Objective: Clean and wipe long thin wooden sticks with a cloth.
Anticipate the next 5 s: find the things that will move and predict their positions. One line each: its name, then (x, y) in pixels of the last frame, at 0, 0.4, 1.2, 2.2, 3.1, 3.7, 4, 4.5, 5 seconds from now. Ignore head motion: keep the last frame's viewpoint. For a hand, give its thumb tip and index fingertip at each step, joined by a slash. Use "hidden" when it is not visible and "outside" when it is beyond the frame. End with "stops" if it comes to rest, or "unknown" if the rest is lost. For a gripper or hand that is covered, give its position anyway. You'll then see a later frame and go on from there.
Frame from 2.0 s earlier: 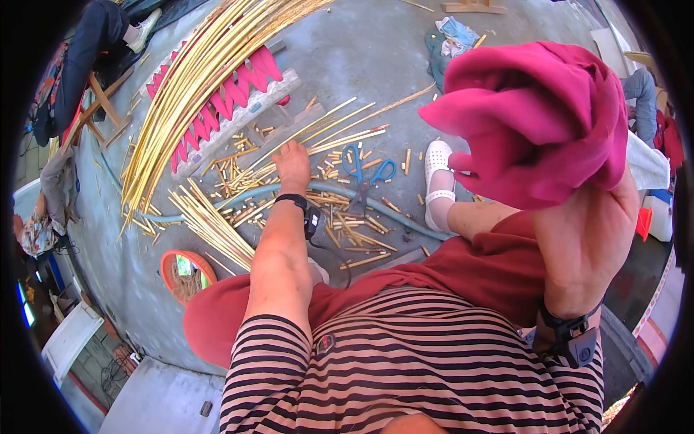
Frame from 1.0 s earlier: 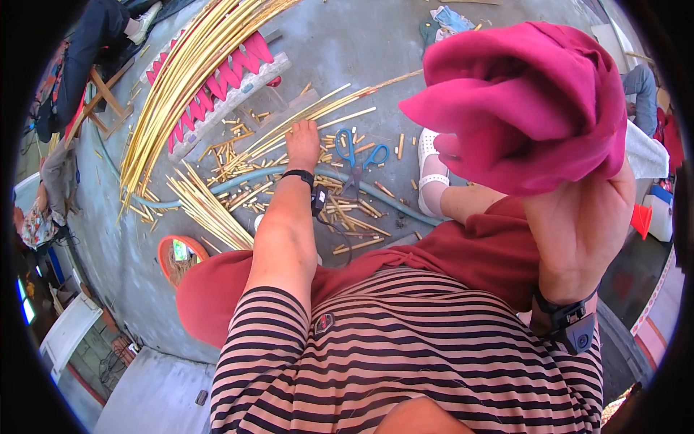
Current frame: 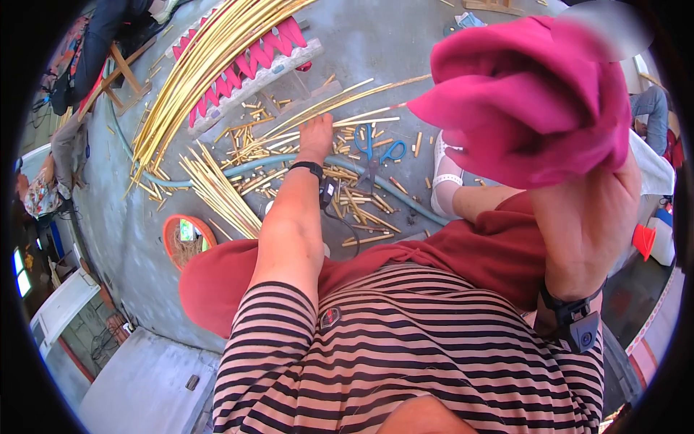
pink cloth: (528, 101) (458, 100) (242, 206) (361, 207) (357, 234) (357, 222) (364, 211) (370, 246) (352, 242)
pair of thin wooden sticks, one red-tipped: (345, 123) (321, 86) (228, 85) (409, 111) (321, 124) (319, 124) (323, 112) (331, 144) (315, 115)
long thin stalk with a brown tassel: (352, 99) hidden hidden (338, 110) (265, 144) (248, 155) (283, 171) (172, 145) hidden
left hand: (325, 127)/(326, 121) (313, 100)/(319, 87) (224, 179)/(244, 167) (258, 152)/(253, 145) (230, 172)/(231, 166) (232, 199)/(240, 200) (262, 220)/(268, 220) (174, 167)/(182, 156) (168, 83)/(159, 72)
right hand: (607, 116)/(559, 51) (594, 27)/outside (173, 145)/(184, 139) (346, 139)/(355, 150) (302, 175)/(314, 159) (295, 171)/(316, 146) (304, 160)/(320, 136) (307, 200)/(321, 180) (288, 177)/(305, 161)

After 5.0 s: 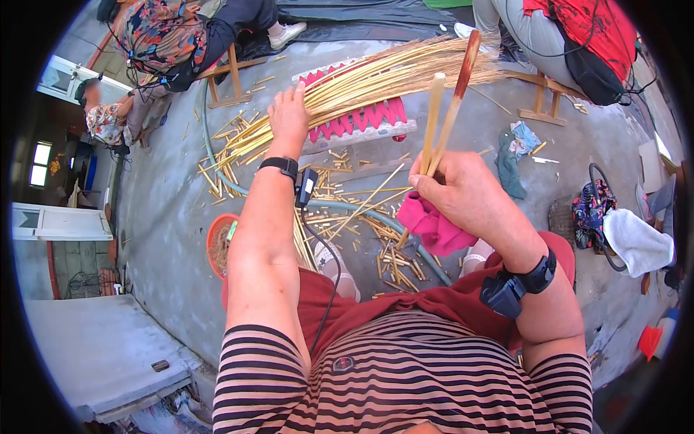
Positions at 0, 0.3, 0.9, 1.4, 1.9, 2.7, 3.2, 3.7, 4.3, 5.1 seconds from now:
pink cloth: (434, 225) (424, 197) (408, 123) (390, 153) (442, 121) (373, 164) (477, 110) (402, 162) (449, 143) (409, 150)
pair of thin wooden sticks, one red-tipped: (432, 157) (425, 135) (351, 124) (412, 119) (368, 133) (398, 129) (346, 143) (416, 111) (394, 153) (413, 105)
left hand: (303, 103)/(300, 91) (346, 95)/(357, 96) (344, 148)/(353, 153) (380, 160)/(384, 160) (314, 171)/(312, 169) (353, 167)/(362, 185) (295, 170)/(300, 182) (382, 145)/(388, 123) (350, 193)/(339, 183) (347, 149)/(333, 126)
right hand: (418, 176)/(420, 177) (410, 142)/(404, 146) (456, 78)/(420, 75) (391, 139)/(390, 123) (456, 99)/(453, 82) (374, 149)/(369, 123) (503, 78)/(497, 64) (389, 135)/(390, 117) (465, 115)/(457, 106) (404, 138)/(402, 113)

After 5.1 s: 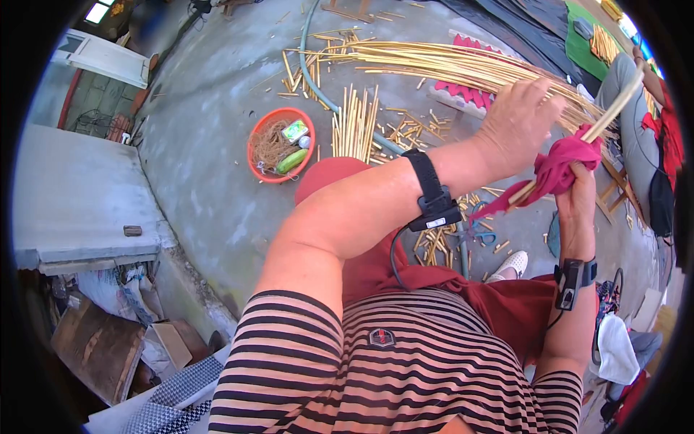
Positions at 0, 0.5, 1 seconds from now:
pink cloth: (562, 165) (563, 163) (611, 184)
pair of thin wooden sticks, one red-tipped: (586, 139) (589, 150) (561, 166)
left hand: (548, 133)/(554, 110) (539, 174)/(535, 182) (487, 152)/(482, 159)
right hand: (567, 155)/(571, 136) (576, 152)/(581, 143) (630, 179)/(632, 175)

